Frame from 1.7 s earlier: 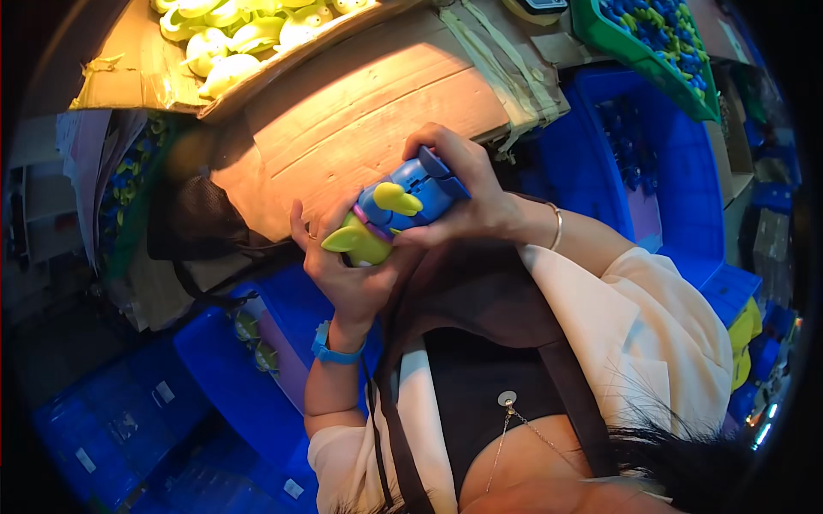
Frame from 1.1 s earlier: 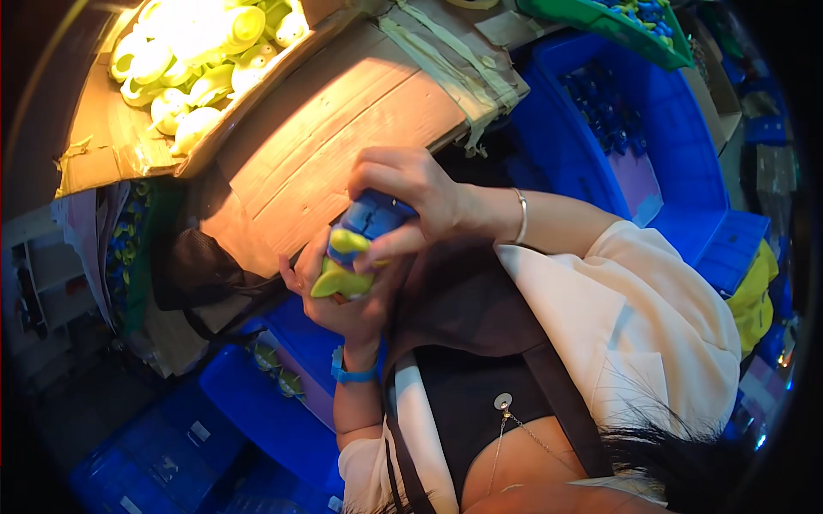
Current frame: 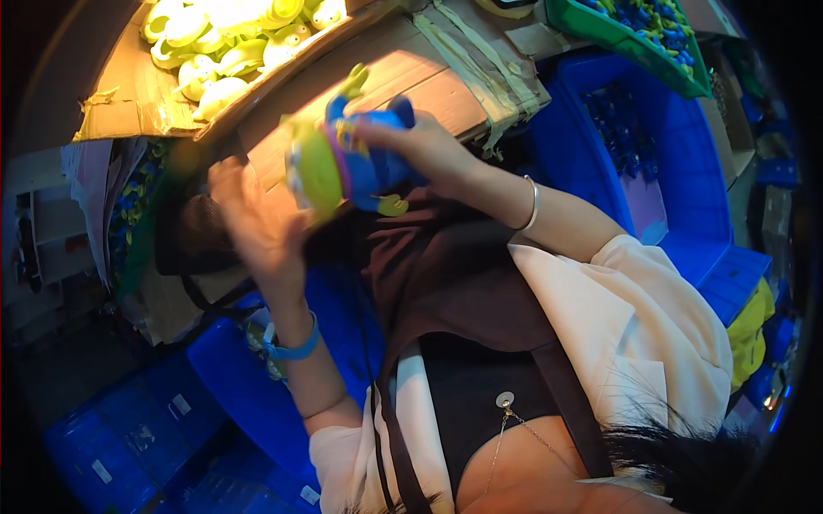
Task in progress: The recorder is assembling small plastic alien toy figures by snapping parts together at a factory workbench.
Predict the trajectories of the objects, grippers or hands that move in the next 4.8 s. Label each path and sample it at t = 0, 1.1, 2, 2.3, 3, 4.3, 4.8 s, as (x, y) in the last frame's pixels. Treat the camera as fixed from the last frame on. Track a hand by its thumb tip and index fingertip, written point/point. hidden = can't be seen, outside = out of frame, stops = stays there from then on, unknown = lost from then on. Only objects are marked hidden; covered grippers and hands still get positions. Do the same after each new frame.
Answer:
green and blue alien toy figure: (347, 161) (387, 209) (345, 249) (341, 270) (307, 223) (287, 241) (235, 315)
left hand: (298, 205)/(238, 160) (422, 222)/(390, 194) (386, 230)/(325, 224) (346, 318)/(308, 226) (218, 222)/(272, 179) (243, 237)/(299, 203) (297, 295)/(266, 270)
right hand: (358, 123)/(358, 128) (439, 214)/(402, 141) (411, 235)/(363, 163) (392, 261)/(351, 195) (346, 233)/(325, 155) (327, 155)/(316, 189) (265, 252)/(267, 241)

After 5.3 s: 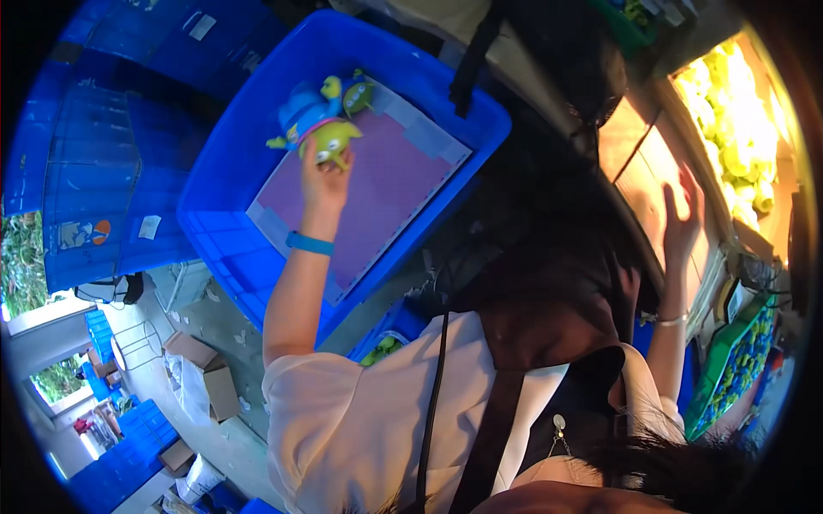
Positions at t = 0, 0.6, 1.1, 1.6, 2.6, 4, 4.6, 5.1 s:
green and blue alien toy figure: (316, 125) (294, 157) (414, 199) stops
open blue toy body shell with wires: hidden hidden hidden (644, 431) (593, 388) (684, 245) (692, 241) (693, 245)
left hand: (311, 138)/(329, 134) (286, 173)/(294, 172) (313, 135)/(308, 127) (556, 87)/(559, 66) (669, 255)/(681, 249) (649, 251)/(691, 228) (659, 262)/(694, 227) (650, 230)/(682, 206)

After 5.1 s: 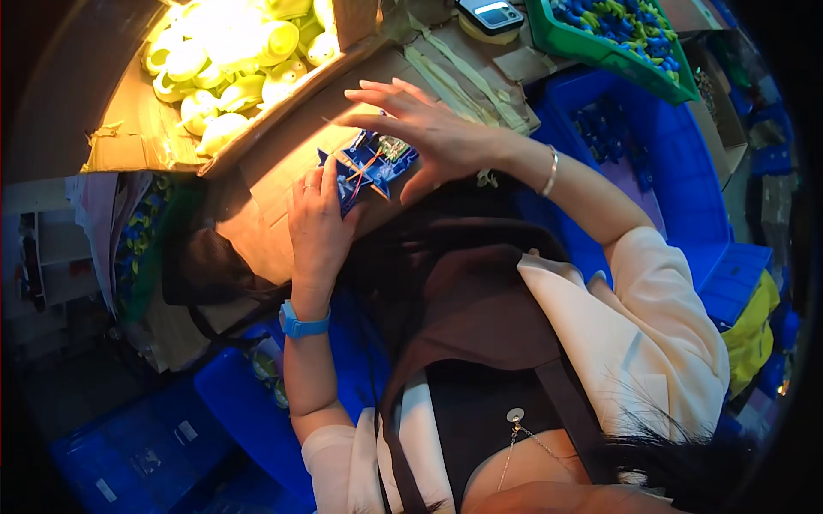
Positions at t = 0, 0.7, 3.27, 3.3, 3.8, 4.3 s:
blue toy arm with green hand: hidden hidden hidden hidden (425, 63) (316, 126)
small strip of tan tape: (328, 121) (357, 156) hidden hidden (358, 169) (358, 169)
left hand: (364, 203)/(336, 156) (352, 172)/(355, 166) (361, 152)/(359, 140) (362, 155)/(361, 142) (160, 200)/(157, 196) (168, 183)/(164, 180)
right hand: (401, 182)/(357, 128) (366, 151)/(368, 147) (572, 10)/(583, 8) (572, 5)/(584, 4) (434, 68)/(411, 59) (320, 123)/(314, 130)

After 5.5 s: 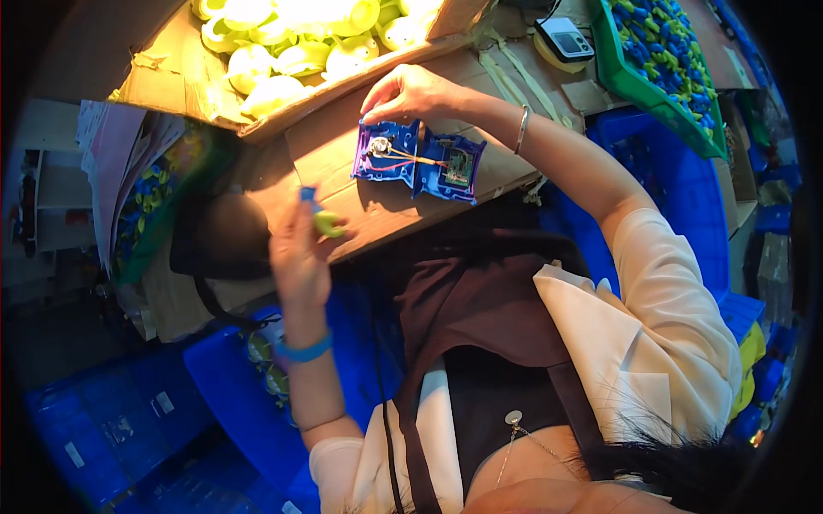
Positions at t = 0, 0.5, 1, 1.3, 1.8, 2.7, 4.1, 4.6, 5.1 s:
open blue toy body shell with wires: (418, 161) (418, 163) (418, 164) (414, 161) (410, 159) (296, 178) (306, 160) stops
open blue toy body shell with wires: hidden hidden hidden hidden hidden hidden (649, 215) (675, 225) (450, 181)
blue toy arm with green hand: (320, 215) (368, 199) (374, 203) (370, 200) (368, 199) (307, 209) (293, 215) stops
left hand: (300, 205)/(313, 187) (362, 187)/(351, 173) (366, 186)/(362, 181) (361, 182)/(354, 179) (355, 181)/(347, 181) (273, 196)/(279, 187) (469, 164)/(444, 128) (465, 167)/(448, 131) (398, 171)/(377, 134)
right hand: (371, 124)/(368, 118) (370, 128)/(369, 118) (369, 132)/(368, 121) (367, 132)/(366, 120) (359, 131)/(353, 108) (334, 191)/(301, 147) (649, 213)/(649, 210) (666, 240)/(672, 234) (484, 165)/(475, 163)

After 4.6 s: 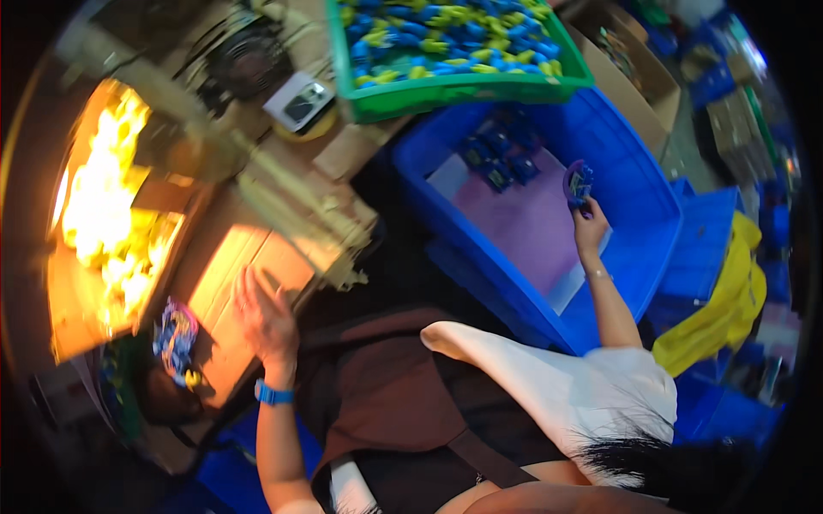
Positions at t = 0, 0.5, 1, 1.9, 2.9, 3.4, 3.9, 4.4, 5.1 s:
open blue toy body shell with wires: (579, 184) (255, 319) (240, 303) (259, 287) (252, 295) (257, 284) (256, 288) (251, 289) (253, 301)
small strip of tan tape: hidden hidden hidden hidden (177, 292) (199, 273) (237, 298) stops
left hand: (280, 288)/(249, 268) (216, 334)/(191, 313) (231, 325)/(200, 282) (282, 313)/(231, 274) (258, 312)/(241, 296) (246, 295)/(246, 292) (242, 295)/(243, 294) (242, 296)/(237, 295) (236, 296)/(247, 291)
right hand: (575, 206)/(579, 196) (267, 301)/(257, 305) (274, 318)/(216, 293) (285, 306)/(274, 309) (272, 299)/(181, 284) (279, 290)/(210, 261) (248, 291)/(250, 282) (240, 287)/(240, 277) (251, 296)/(244, 288)

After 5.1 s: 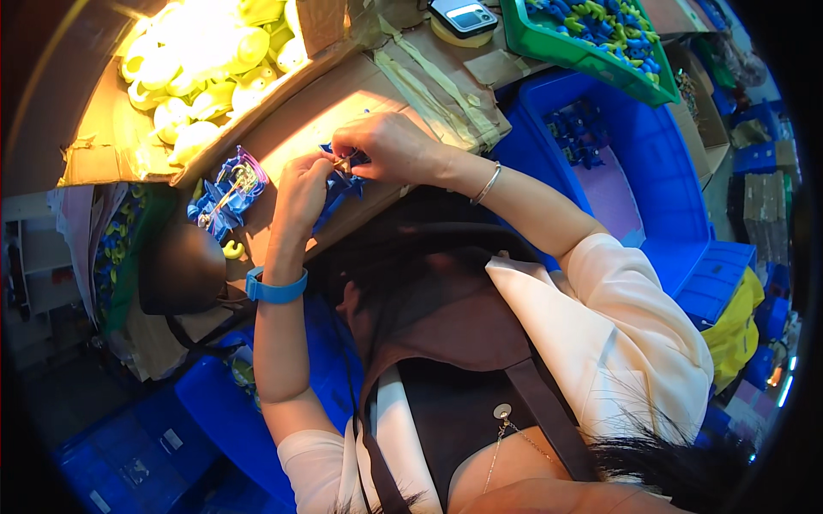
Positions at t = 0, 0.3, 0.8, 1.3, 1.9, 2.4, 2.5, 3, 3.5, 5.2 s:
open blue toy body shell with wires: (341, 177) (351, 171) (346, 166) (369, 163) (363, 165) (363, 165) (363, 165) (352, 172) (354, 175) (353, 180)
blue toy arm with green hand: hidden hidden hidden hidden (327, 117) (309, 137) (314, 137) (300, 146) (305, 139) (303, 149)
blue toy arm with green hand: hidden hidden hidden hidden hidden hidden (130, 219) (301, 230) (318, 226) (318, 227)
left hand: (331, 162)/(343, 162) (339, 165)/(337, 169) (333, 165)/(335, 162) (370, 162)/(363, 157) (151, 175)/(145, 194) (123, 209)/(118, 207) (128, 219)/(125, 206) (291, 226)/(281, 211) (309, 218)/(302, 212) (313, 220)/(298, 209)
right hand: (352, 165)/(349, 153) (350, 165)/(348, 153) (447, 34)/(445, 23) (564, 2)/outside (340, 121)/(316, 117) (327, 136)/(299, 138) (329, 134)/(302, 137) (301, 150)/(298, 142) (299, 156)/(297, 146) (301, 165)/(298, 157)

